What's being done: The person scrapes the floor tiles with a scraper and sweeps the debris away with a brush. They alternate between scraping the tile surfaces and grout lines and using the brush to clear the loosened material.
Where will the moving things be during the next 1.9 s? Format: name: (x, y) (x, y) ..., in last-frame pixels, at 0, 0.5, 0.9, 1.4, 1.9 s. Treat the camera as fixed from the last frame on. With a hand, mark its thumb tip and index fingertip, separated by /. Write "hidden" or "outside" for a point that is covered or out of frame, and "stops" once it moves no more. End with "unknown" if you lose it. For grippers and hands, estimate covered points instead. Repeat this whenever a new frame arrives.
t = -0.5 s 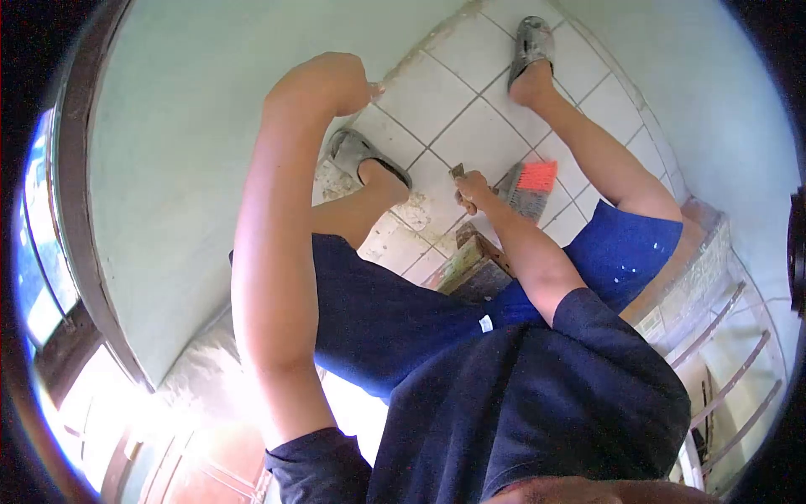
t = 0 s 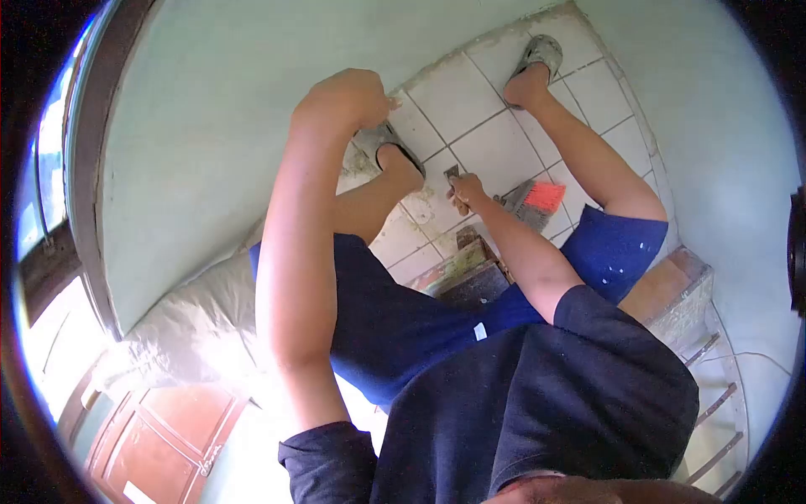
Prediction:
small metal scraper: (453, 176) (455, 166) (427, 162) (417, 138) (417, 128)
left hand: (389, 102)/(361, 108) (402, 144)/(362, 137) (324, 160)/(305, 154) (297, 165)/(280, 162) (318, 159)/(297, 157)
right hand: (448, 180)/(450, 189) (448, 171)/(450, 180) (432, 169)/(434, 167) (419, 151)/(422, 151) (421, 144)/(425, 146)

